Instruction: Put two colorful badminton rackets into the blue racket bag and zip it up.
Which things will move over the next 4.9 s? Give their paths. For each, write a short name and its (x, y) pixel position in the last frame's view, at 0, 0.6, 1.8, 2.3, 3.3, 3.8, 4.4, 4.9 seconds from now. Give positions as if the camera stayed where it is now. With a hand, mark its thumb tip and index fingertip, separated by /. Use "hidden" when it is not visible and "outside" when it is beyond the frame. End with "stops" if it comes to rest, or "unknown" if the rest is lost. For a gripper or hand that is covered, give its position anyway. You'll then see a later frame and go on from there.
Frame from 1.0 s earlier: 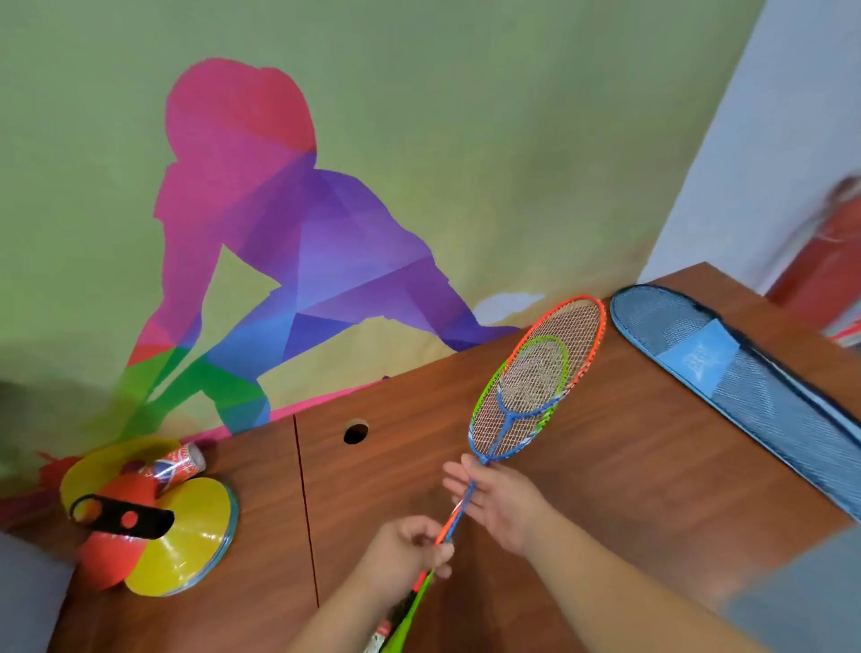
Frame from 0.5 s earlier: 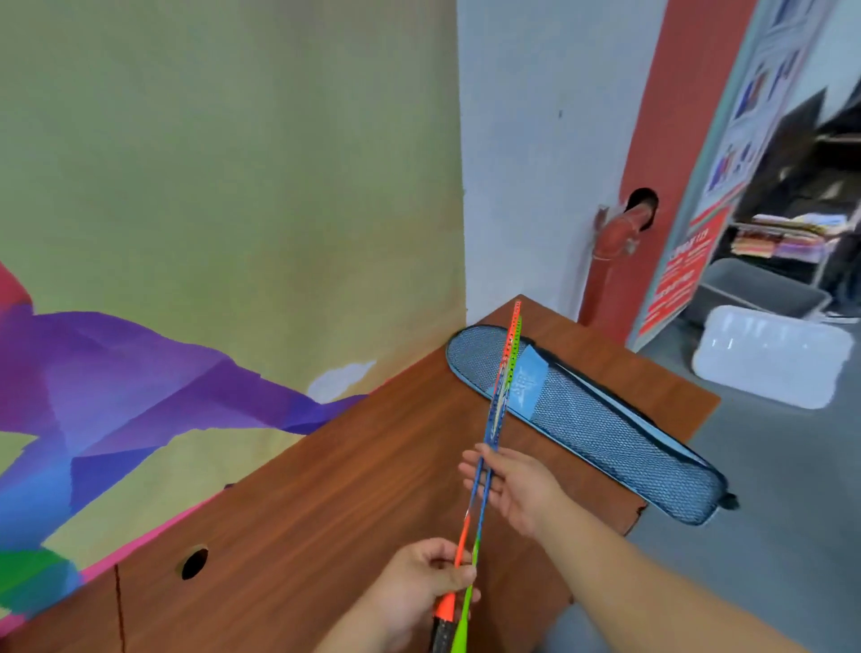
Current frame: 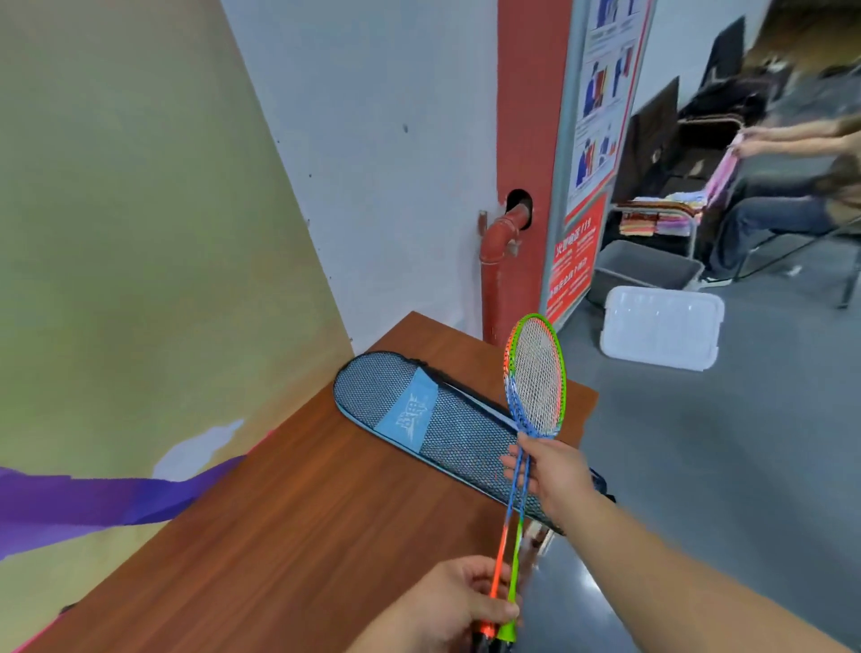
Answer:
pair of orange and green badminton rackets: (526, 451) (601, 432) (538, 534) (521, 567) (401, 499) (385, 504) (385, 520) (375, 521)
blue mesh racket bag: (455, 431) (455, 431) (369, 508) (383, 502) (390, 522) (369, 531) stops
left hand: (523, 628)/(510, 593) (568, 501)/(564, 519) (394, 574)/(386, 575) (372, 538)/(372, 542) (394, 565)/(404, 559) outside outside outside
right hand: (518, 442)/(518, 448) (590, 439)/(588, 433) (553, 563)/(538, 548) (541, 595)/(526, 586) (405, 448)/(385, 462) (382, 484)/(373, 482) (413, 575)/(423, 587) outside

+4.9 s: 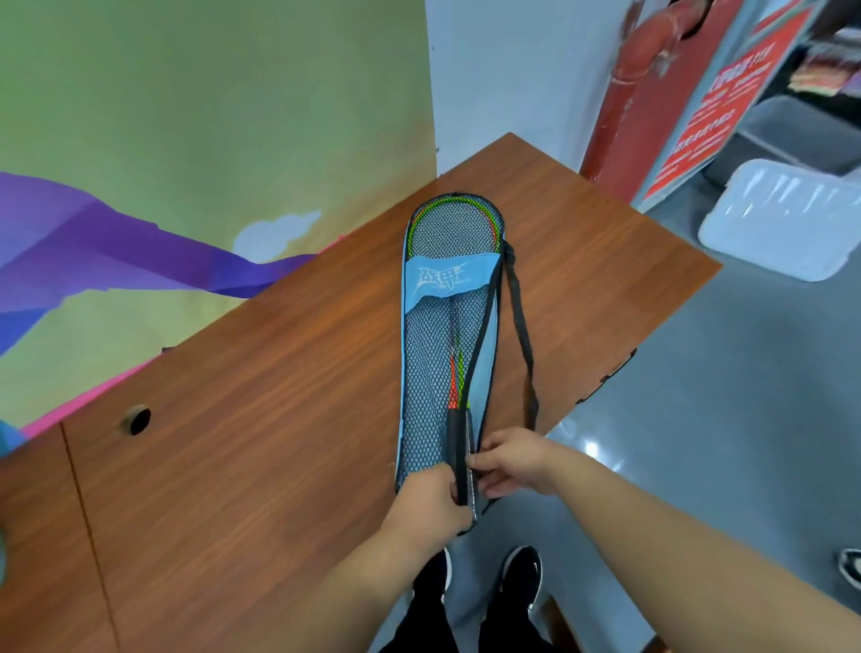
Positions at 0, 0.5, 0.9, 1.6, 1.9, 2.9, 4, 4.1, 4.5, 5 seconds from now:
pair of orange and green badminton rackets: (455, 337) (464, 334) (485, 331) (556, 346) (566, 337) (564, 344) (540, 273) (530, 277) (495, 295) (251, 351)
blue mesh racket bag: (448, 343) (469, 341) (490, 334) (573, 337) (576, 326) (575, 337) (557, 267) (547, 268) (513, 286) (223, 352)
left hand: (464, 507)/(452, 502) (475, 494)/(469, 480) (518, 486)/(529, 484) (475, 300)/(467, 278) (438, 300)/(441, 283) (472, 315)/(475, 302) (398, 269)/(387, 251) (386, 276)/(373, 256) (325, 317)/(315, 302) (14, 528)/(1, 514)
right hand: (468, 466)/(477, 464) (499, 440)/(485, 428) (518, 396)/(509, 386) (718, 368)/(681, 360) (726, 347)/(697, 346) (504, 276)/(493, 287) (831, 195)/(804, 219) (853, 188)/(825, 207) (836, 179)/(820, 175) (388, 154)/(390, 167)

